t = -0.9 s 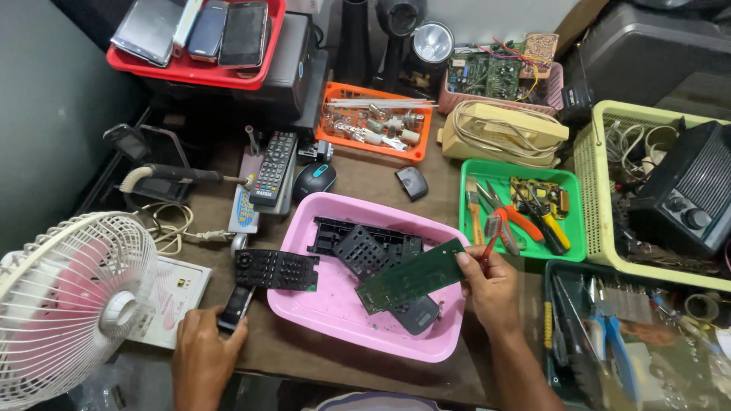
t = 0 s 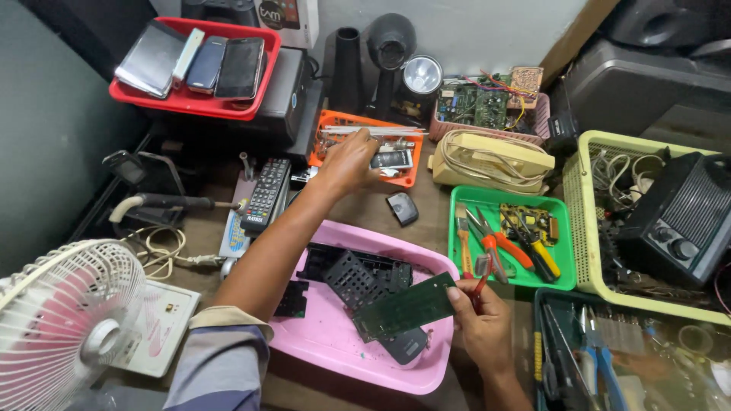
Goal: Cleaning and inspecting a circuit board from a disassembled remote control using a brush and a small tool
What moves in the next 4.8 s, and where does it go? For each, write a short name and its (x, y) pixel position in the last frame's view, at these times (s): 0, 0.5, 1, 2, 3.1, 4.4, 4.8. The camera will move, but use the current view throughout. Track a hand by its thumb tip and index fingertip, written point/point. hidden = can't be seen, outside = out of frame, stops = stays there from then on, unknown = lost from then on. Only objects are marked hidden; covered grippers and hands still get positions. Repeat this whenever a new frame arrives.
green circuit board: (405, 307) (403, 309) (399, 309) (398, 311) (400, 312) (381, 291) (381, 298)
red toothbrush: (481, 280) (477, 280) (471, 281) (469, 282) (470, 283) (437, 276) (407, 281)
small black and silver rectangular device: (389, 159) (390, 164) (396, 166) (371, 113) (362, 125) (351, 131) (351, 131)
left hand: (376, 171)/(376, 149) (374, 168)/(381, 140) (379, 169)/(387, 161) (367, 127)/(356, 115) (348, 123)/(355, 109) (377, 254)/(408, 271) (383, 263)/(406, 281)
right hand: (453, 292)/(451, 289) (449, 292)/(447, 290) (446, 292)/(444, 293) (443, 294)/(442, 294) (446, 294)/(444, 294) (438, 291)/(444, 271) (420, 298)/(410, 281)

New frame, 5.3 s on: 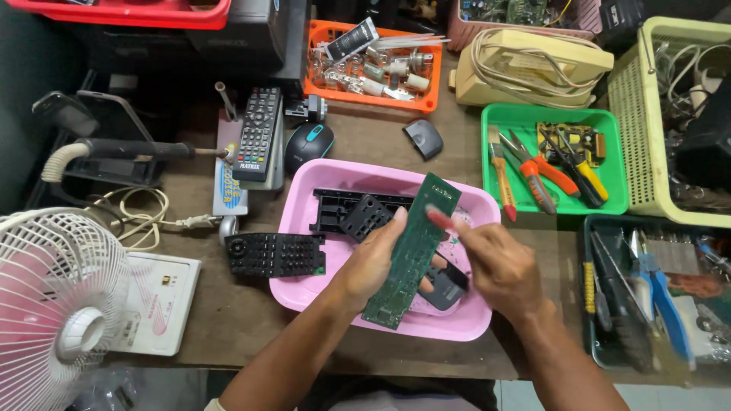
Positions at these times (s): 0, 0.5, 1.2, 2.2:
green circuit board: (412, 251) (416, 258) (423, 265) (401, 233)
red toothbrush: (448, 223) (469, 208) (478, 197) (420, 254)
left hand: (404, 210)/(435, 236) (420, 221)/(442, 215) (431, 231)/(449, 217) (389, 196)/(425, 197)
right hand: (465, 240)/(456, 226) (482, 229)/(473, 207) (490, 224)/(483, 197) (451, 272)/(429, 258)

